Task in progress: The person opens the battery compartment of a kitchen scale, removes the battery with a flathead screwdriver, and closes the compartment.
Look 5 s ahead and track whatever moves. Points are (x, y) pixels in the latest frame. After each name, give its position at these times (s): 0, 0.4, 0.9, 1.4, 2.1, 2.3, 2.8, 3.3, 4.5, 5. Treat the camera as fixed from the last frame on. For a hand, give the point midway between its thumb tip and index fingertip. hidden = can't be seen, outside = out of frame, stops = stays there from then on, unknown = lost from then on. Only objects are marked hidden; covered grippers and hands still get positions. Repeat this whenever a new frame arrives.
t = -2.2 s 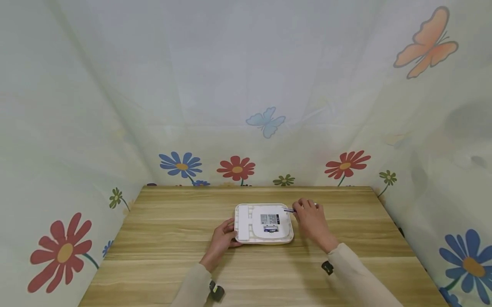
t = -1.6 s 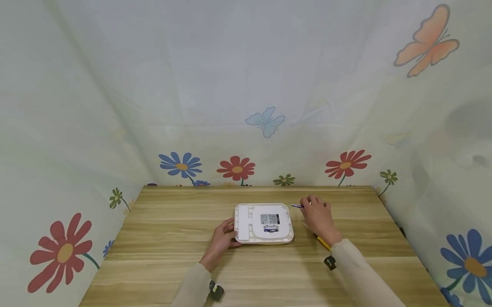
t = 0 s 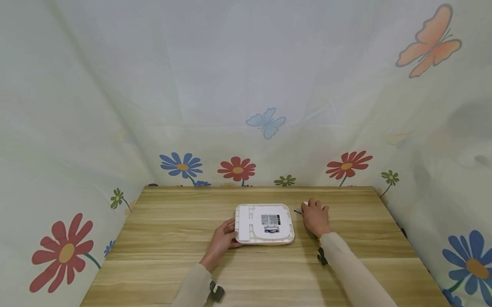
small blue battery: (271, 231) (271, 231) (271, 231) (271, 231) (271, 231) (271, 231) (271, 231) (271, 230) (273, 225) (278, 217)
right hand: (297, 209) (296, 209) (295, 208) (292, 210) (282, 221) (278, 223) (271, 225) (269, 227) (272, 222) (277, 215)

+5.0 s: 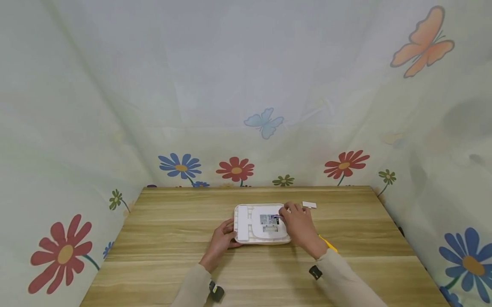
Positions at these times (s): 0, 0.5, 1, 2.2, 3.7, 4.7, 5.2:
small blue battery: (277, 217) (285, 209) (291, 207) (299, 212) stops
right hand: (275, 215) (282, 207) (288, 206) (296, 210) (298, 209) (302, 205) (302, 202)

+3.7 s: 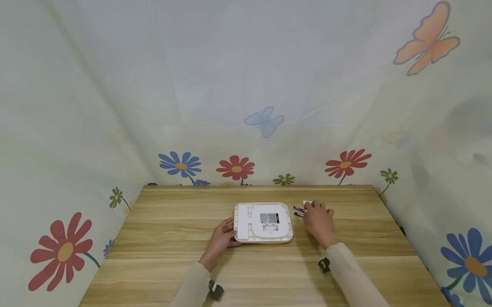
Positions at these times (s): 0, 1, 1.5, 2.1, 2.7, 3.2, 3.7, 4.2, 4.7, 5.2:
right hand: (299, 208) (303, 204) (302, 201) (302, 204) (303, 204) (306, 203) (307, 202) (303, 203) (297, 205) (287, 212)

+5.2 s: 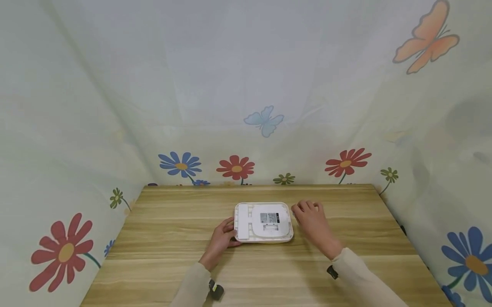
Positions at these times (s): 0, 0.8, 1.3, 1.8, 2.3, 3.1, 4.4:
right hand: (288, 211) (274, 220) (270, 221) (267, 221) (267, 221) (267, 226) (262, 232)

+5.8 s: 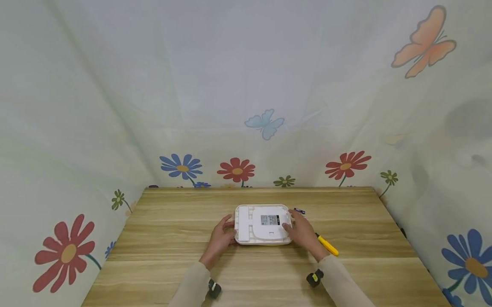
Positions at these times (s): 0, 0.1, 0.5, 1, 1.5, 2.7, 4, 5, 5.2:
right hand: (280, 215) (281, 215) (282, 215) (280, 218) (283, 215) (282, 210) (282, 212) (285, 219) (289, 221)

